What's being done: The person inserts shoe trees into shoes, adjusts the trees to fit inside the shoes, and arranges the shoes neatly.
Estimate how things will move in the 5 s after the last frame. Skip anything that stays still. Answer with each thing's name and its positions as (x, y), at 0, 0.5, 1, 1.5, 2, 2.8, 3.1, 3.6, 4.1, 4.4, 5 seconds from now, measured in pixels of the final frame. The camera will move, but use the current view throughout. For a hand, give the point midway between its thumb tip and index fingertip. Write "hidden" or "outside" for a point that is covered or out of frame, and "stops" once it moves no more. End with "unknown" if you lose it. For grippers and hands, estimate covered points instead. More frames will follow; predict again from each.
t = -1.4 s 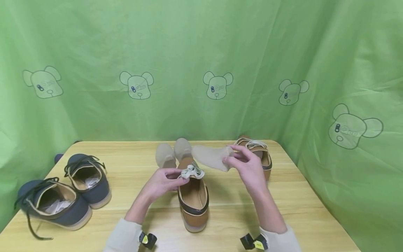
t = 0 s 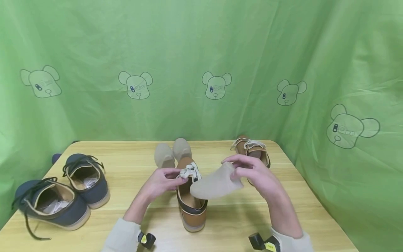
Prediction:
beige plastic shoe tree: (217, 183) (209, 190) (202, 190) (198, 191) (194, 191) (191, 193) (190, 193) (191, 192) stops
right hand: (237, 169) (228, 175) (218, 178) (214, 180) (207, 182) (205, 184) (206, 186) (208, 185) (206, 182) stops

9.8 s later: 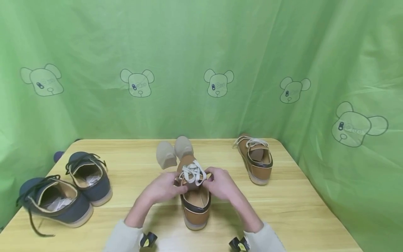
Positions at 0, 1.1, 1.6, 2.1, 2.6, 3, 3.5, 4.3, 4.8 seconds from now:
beige plastic shoe tree: (193, 185) (216, 181) (216, 180) (221, 169) (228, 158) (231, 155) (233, 152) stops
brown shoe with white laces: (195, 193) (218, 188) (218, 188) (223, 176) (230, 166) (233, 162) (235, 159) stops
left hand: (198, 184) (220, 180) (220, 180) (224, 169) (230, 158) (234, 158) (237, 155) stops
right hand: (213, 177) (237, 172) (237, 172) (241, 164) (251, 155) (255, 152) (257, 149) stops

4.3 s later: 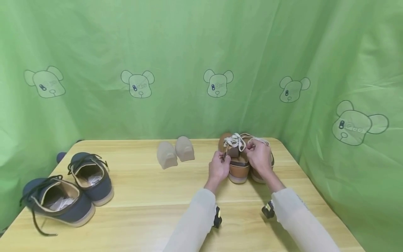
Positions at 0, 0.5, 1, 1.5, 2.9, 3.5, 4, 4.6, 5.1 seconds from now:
left hand: (237, 154) (237, 155) (232, 170) (210, 167) (127, 157) (95, 160) (97, 160) (95, 164) (96, 169)
right hand: (255, 148) (255, 148) (256, 148) (255, 149) (195, 150) (161, 161) (138, 166) (127, 176) (120, 176)

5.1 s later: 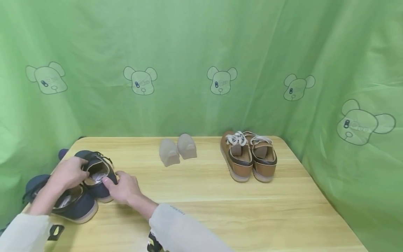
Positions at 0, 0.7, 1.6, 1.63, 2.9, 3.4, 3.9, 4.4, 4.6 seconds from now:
navy shoe with dark laces: (98, 176) (103, 177) (129, 186) (129, 185) (128, 186) (129, 185) (129, 185) (135, 176) (142, 173)
left hand: (98, 167) (102, 170) (129, 176) (130, 176) (123, 170) (126, 174) (125, 172) (131, 163) (137, 159)
right hand: (122, 174) (124, 175) (149, 183) (150, 183) (154, 173) (150, 175) (152, 176) (159, 168) (165, 165)

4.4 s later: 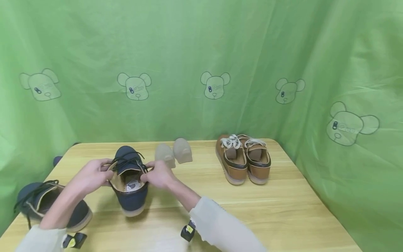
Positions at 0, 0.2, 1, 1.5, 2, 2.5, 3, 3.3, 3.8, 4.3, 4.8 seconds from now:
navy shoe with dark laces: (130, 181) (136, 177) (176, 178) (186, 189) (188, 194) stops
left hand: (126, 167) (132, 163) (175, 162) (186, 172) (189, 178) (189, 180) (191, 179) (194, 177) stops
right hand: (154, 173) (160, 169) (199, 172) (208, 181) (211, 186) (210, 186) (207, 185) (206, 181) (204, 174) stops

